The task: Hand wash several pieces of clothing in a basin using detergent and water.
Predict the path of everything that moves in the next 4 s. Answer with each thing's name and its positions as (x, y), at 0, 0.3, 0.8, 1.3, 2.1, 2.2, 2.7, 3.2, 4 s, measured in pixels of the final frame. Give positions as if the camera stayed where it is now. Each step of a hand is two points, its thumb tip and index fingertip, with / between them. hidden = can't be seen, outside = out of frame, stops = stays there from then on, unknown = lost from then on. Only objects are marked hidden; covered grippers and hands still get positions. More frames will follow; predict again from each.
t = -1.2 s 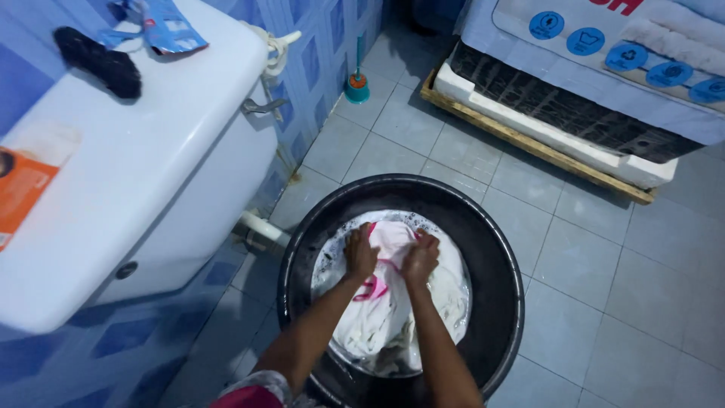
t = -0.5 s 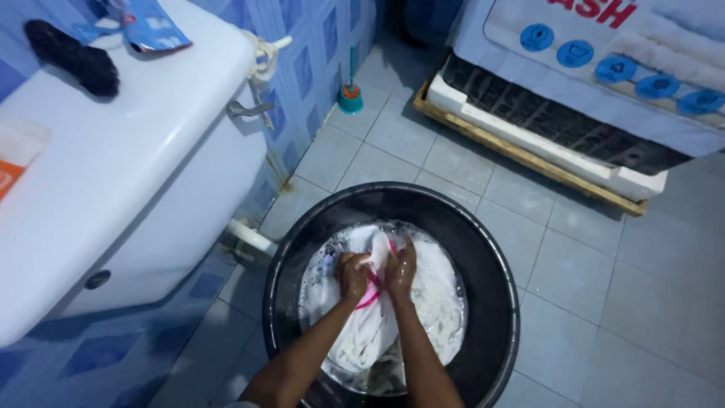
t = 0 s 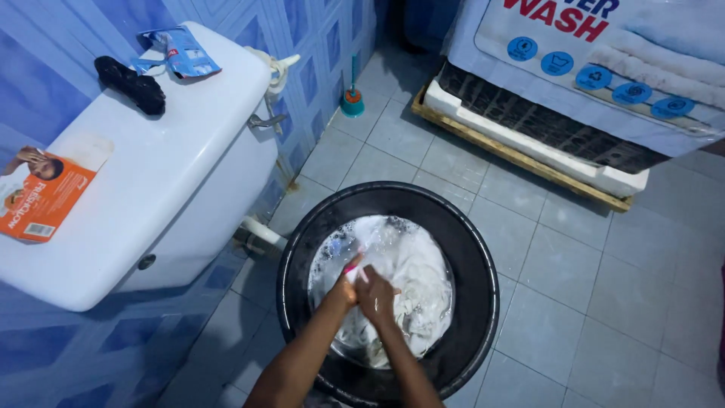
white garment with pink trim: (359, 271) (366, 278) (360, 269) (373, 254) (357, 286) (361, 282) (381, 283) (398, 255) (392, 282)
left hand: (360, 253)/(378, 266) (362, 266)/(372, 270) (366, 258)/(373, 263) (368, 256)/(370, 261) (362, 253)/(375, 266) (356, 257)/(376, 272) (391, 289)/(401, 283) (404, 281)/(398, 281) (388, 286)/(383, 291)
right hand: (359, 272)/(361, 275) (344, 283)/(353, 284) (357, 277)/(361, 276) (378, 254)/(382, 243) (356, 295)/(356, 277) (363, 291)/(366, 273) (379, 251)/(350, 256) (379, 251)/(373, 211) (419, 249)/(411, 261)

